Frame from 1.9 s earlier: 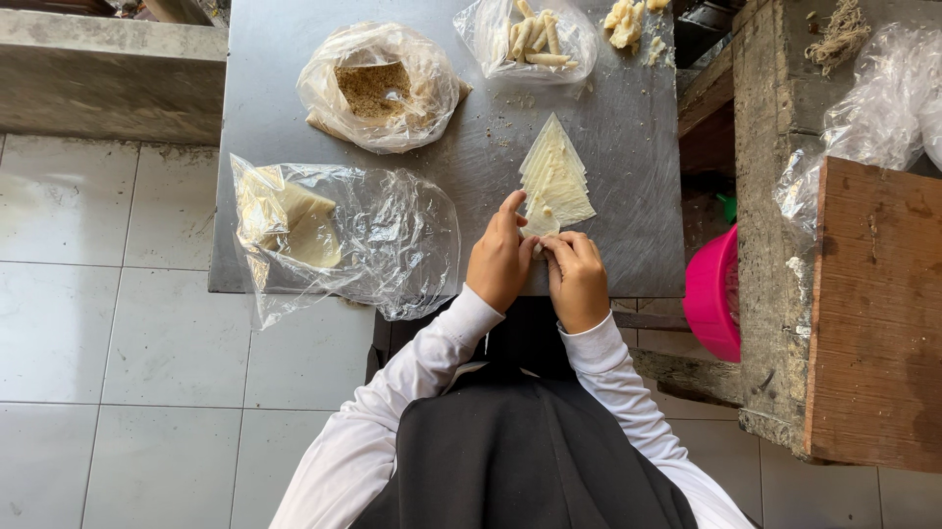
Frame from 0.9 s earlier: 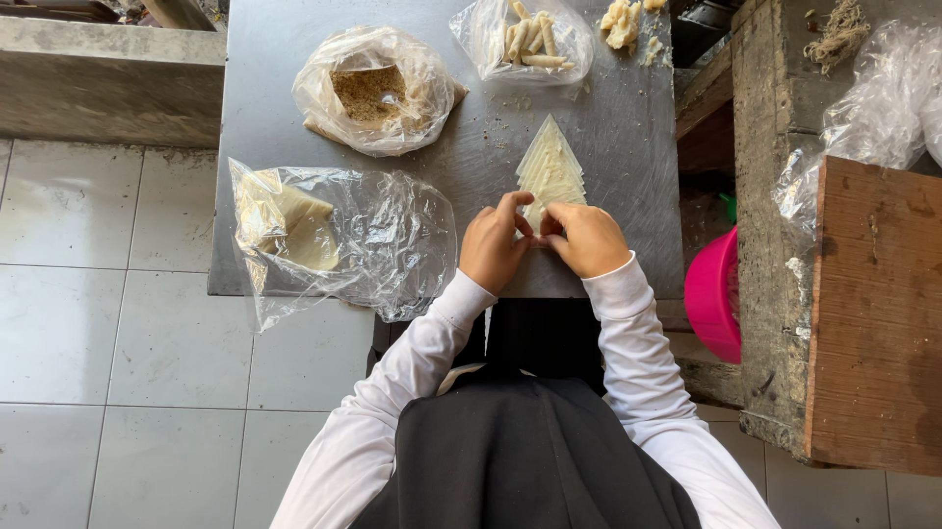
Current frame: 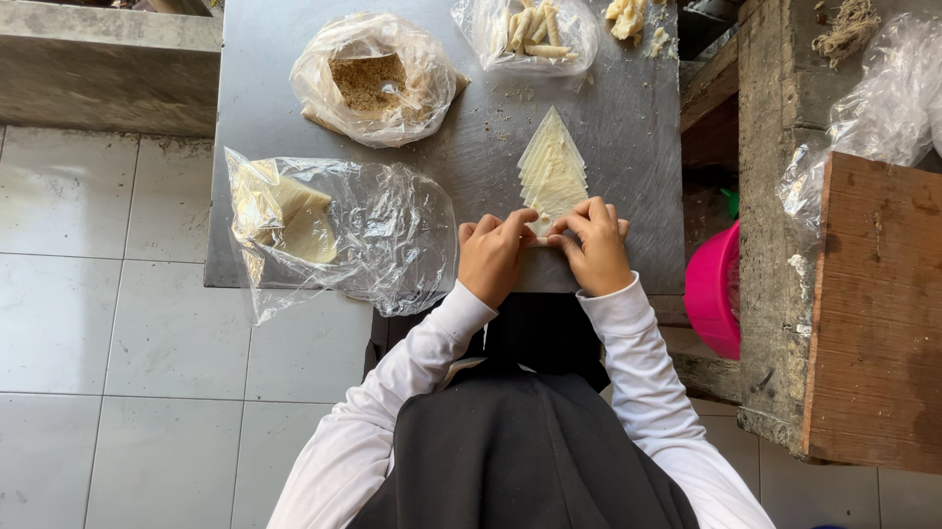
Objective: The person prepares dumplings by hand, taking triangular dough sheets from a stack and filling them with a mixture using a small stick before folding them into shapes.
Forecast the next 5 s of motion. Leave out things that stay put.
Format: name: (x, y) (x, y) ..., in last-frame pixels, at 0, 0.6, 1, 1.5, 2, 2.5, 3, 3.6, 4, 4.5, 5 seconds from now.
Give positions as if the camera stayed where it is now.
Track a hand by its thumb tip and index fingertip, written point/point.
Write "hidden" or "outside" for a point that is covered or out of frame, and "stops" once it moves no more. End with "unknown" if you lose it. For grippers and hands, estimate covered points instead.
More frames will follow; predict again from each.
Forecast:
small clear plastic spoon: (391, 93) (391, 93) (391, 93) (391, 93) (391, 93) (391, 93) (391, 93) (391, 93) (385, 87) (377, 80) (398, 77)
triangular dough wrapper: (540, 234) (540, 235) (538, 237) (534, 217) (543, 208) (571, 149) (532, 25) hidden hidden hidden hidden
left hand: (529, 236)/(534, 215) (529, 234)/(531, 211) (534, 242)/(529, 218) (522, 190)/(509, 141) (521, 213)/(521, 187) (558, 163)/(544, 129) (548, 38)/outside (520, 205)/(518, 169) (542, 223)/(530, 181) (529, 221)/(529, 217) (528, 228)/(527, 217)
right hand: (548, 240)/(552, 231) (543, 235)/(550, 228) (547, 243)/(554, 238) (530, 187)/(555, 184) (552, 210)/(547, 192) (573, 228)/(547, 228) (667, 200)/(652, 161) (695, 92)/(672, 88) (519, 130)/(528, 89) (389, 73)/(385, 70) (407, 49)/(405, 61)

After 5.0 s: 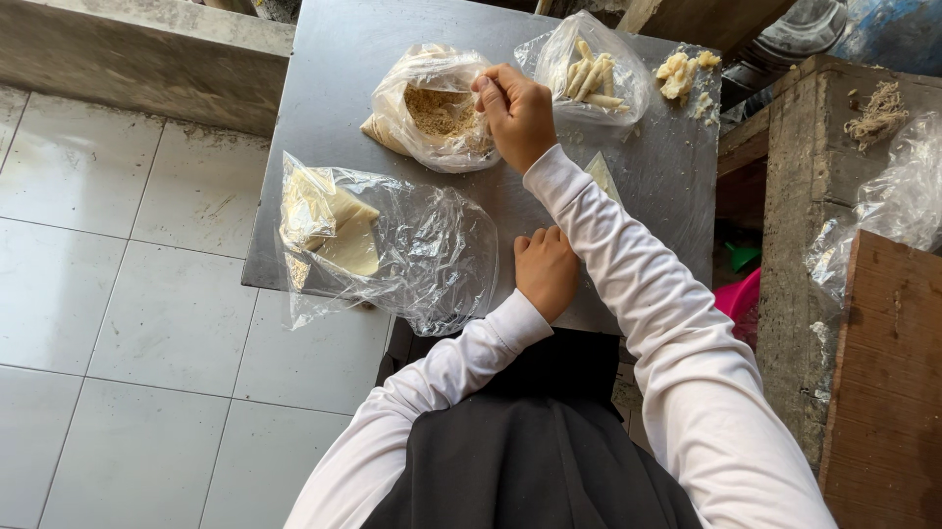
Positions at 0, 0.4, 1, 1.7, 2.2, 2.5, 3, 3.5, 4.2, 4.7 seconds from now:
small clear plastic spoon: (468, 106) (463, 98) (619, 167) (619, 246) (654, 219) (486, 110) (441, 120) stops
left hand: (566, 261)/(566, 250) (570, 260)/(570, 245) (570, 244)/(562, 207) (573, 248)/(566, 209) (570, 246)/(559, 204) (568, 250)/(557, 217) (572, 248)/(566, 210) (587, 247)/(582, 210) (585, 253)/(596, 216) (584, 245)/(592, 223)
right hand: (481, 81)/(476, 91) (512, 68)/(497, 81) (682, 154)/(664, 156) (660, 244)/(649, 243) (700, 224)/(684, 219) (498, 105)/(492, 100) (588, 170)/(599, 121) (615, 258)/(625, 258) (598, 254)/(602, 244) (597, 251)/(599, 241)

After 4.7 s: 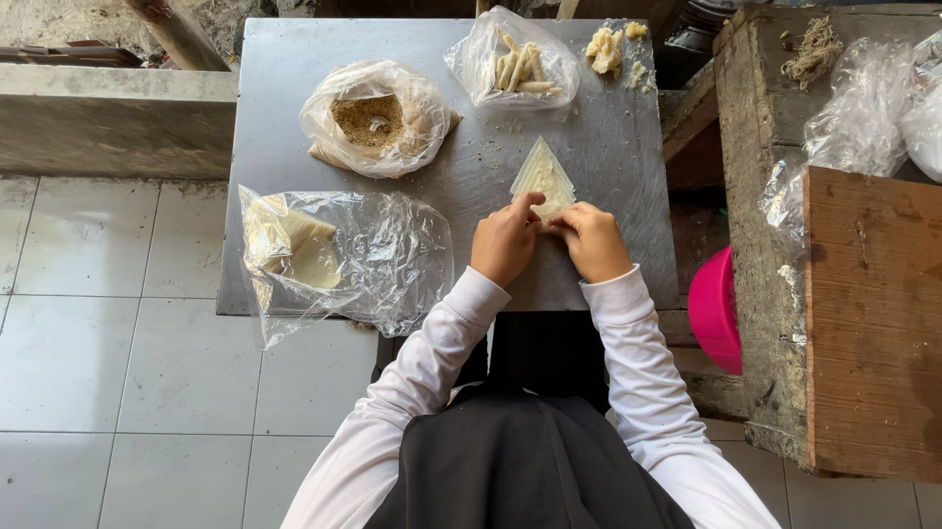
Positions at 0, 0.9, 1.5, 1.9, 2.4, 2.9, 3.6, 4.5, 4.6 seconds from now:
triangular dough wrapper: (548, 217) (546, 214) (544, 202) (548, 202) (548, 195) (546, 197) (542, 184) hidden hidden
left hand: (536, 222)/(540, 200) (541, 210)/(532, 194) (537, 202)/(527, 179) (534, 203)/(531, 176) (535, 196)/(537, 173) (536, 199)/(533, 168) (533, 229)/(509, 182) (522, 227)/(520, 218) (519, 230)/(519, 214)
right hand: (552, 226)/(552, 217) (550, 216)/(562, 212) (552, 204)/(563, 201) (553, 208)/(560, 202) (553, 202)/(558, 194) (550, 200)/(554, 189) (530, 191)/(538, 174) (363, 130)/(358, 114) (358, 101)/(363, 98)

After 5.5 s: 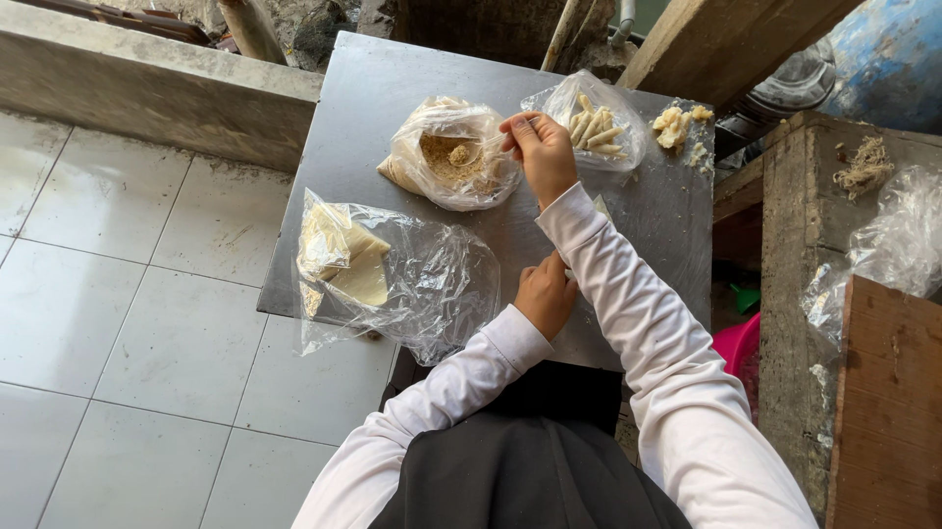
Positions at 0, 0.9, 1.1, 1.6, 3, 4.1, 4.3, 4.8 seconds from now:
small clear plastic spoon: (486, 144) (628, 267) (621, 270) (632, 279) (458, 160) stops
left hand: (573, 281)/(569, 260) (580, 280)/(579, 244) (582, 280)/(582, 244) (584, 280)/(583, 244) (606, 278)/(615, 247) (599, 284)/(615, 262) (596, 271)/(611, 250) (599, 275)/(607, 249)
right hand: (517, 118)/(505, 129) (672, 264)/(657, 264) (659, 269)/(645, 268) (671, 285)/(664, 281) (628, 291)/(640, 285) (611, 284)/(613, 272) (604, 279)/(608, 268) (607, 274)/(614, 265)

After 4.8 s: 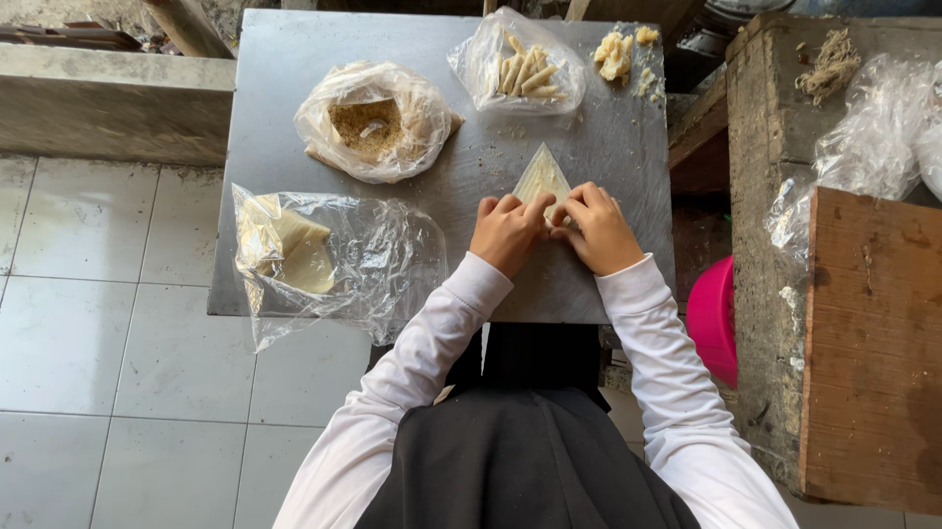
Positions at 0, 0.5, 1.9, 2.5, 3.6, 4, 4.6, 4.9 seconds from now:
small clear plastic spoon: (371, 132) (371, 132) (371, 132) (371, 132) (408, 110) (469, 102) (572, 201) (576, 210)
triangular dough wrapper: (552, 219) (547, 219) (541, 148) (542, 74) hidden hidden hidden hidden
left hand: (546, 229)/(548, 200) (541, 216)/(541, 191) (525, 149)/(502, 111) (529, 219)/(517, 180) (519, 237)/(518, 231) (523, 227)/(511, 191) stops
right hand: (556, 226)/(562, 216) (556, 219)/(563, 213) (537, 131)/(554, 128) (547, 72)/(547, 84) (428, 74)/(417, 87) (528, 70)/(510, 77) (615, 189)/(601, 193) (611, 207)/(606, 208)

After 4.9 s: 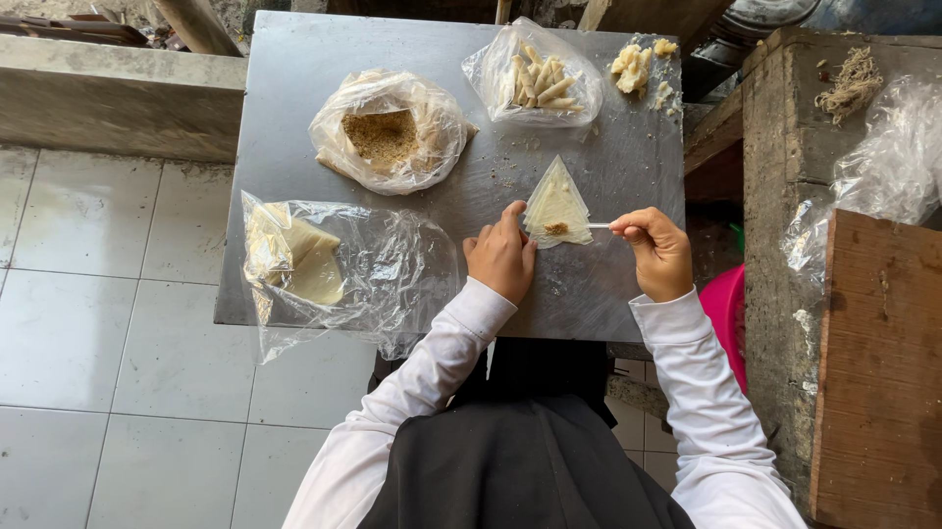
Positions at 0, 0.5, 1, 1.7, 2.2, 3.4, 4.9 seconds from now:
small clear plastic spoon: (589, 226) (471, 137) (402, 157) (402, 157) (402, 157) hidden hidden
left hand: (530, 244)/(522, 205) (531, 245)/(521, 205) (530, 246)/(519, 205) (538, 246)/(525, 203) (547, 232)/(544, 195) (548, 217)/(552, 182) (545, 209)/(549, 185)
right hand: (625, 225)/(619, 225) (526, 140)/(508, 137) (483, 165)/(476, 109) (588, 237)/(597, 237) (575, 236)/(585, 224) (565, 219)/(563, 211) (562, 211)/(569, 201)

